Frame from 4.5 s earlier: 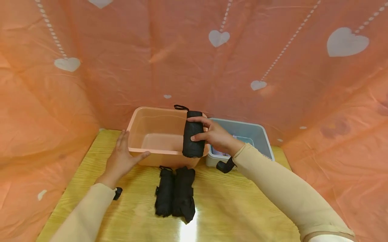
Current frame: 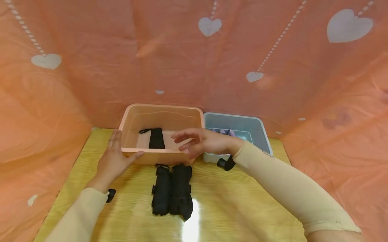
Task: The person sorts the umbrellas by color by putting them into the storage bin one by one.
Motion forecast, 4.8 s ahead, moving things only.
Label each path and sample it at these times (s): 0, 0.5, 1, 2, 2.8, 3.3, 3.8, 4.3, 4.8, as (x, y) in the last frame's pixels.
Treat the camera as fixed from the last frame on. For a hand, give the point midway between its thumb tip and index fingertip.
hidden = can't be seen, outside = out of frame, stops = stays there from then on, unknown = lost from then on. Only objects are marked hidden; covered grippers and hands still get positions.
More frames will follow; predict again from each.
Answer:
bulky black folded umbrella: (181, 191) (181, 191) (181, 191) (181, 191) (188, 194) (186, 142) (169, 122) (169, 125) (169, 128)

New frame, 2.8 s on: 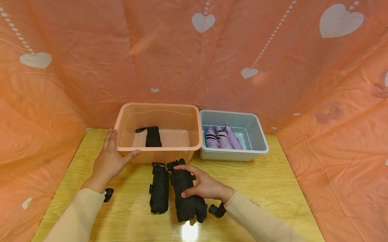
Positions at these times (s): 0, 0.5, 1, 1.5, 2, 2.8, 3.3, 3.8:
bulky black folded umbrella: (185, 192) (182, 139) (165, 120) (165, 124) (165, 127) (164, 132) (164, 135) (163, 138)
right hand: (175, 180) (173, 126) (157, 106) (157, 112) (156, 116) (155, 125) (156, 129) (156, 133)

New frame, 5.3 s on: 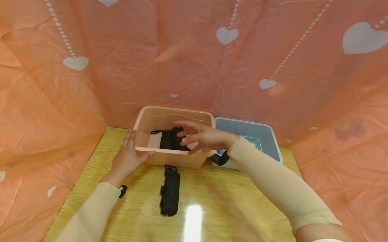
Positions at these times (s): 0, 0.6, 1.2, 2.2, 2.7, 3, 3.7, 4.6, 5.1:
slim black folded umbrella: (170, 192) (170, 192) (170, 192) (170, 191) (169, 194) (173, 196) (189, 182) (186, 125) (186, 132)
right hand: (176, 132) (180, 173) (176, 175) (161, 186) (159, 188) (162, 191) (181, 173) (179, 115) (180, 124)

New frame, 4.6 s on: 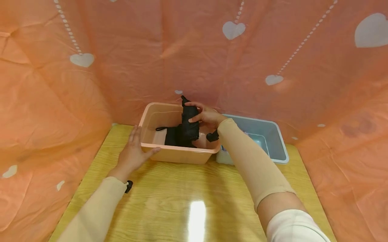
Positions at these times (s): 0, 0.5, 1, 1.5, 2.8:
slim black folded umbrella: (190, 122) (191, 129) (192, 134) (191, 135) (196, 139)
right hand: (184, 112) (184, 121) (186, 128) (184, 131) (187, 131)

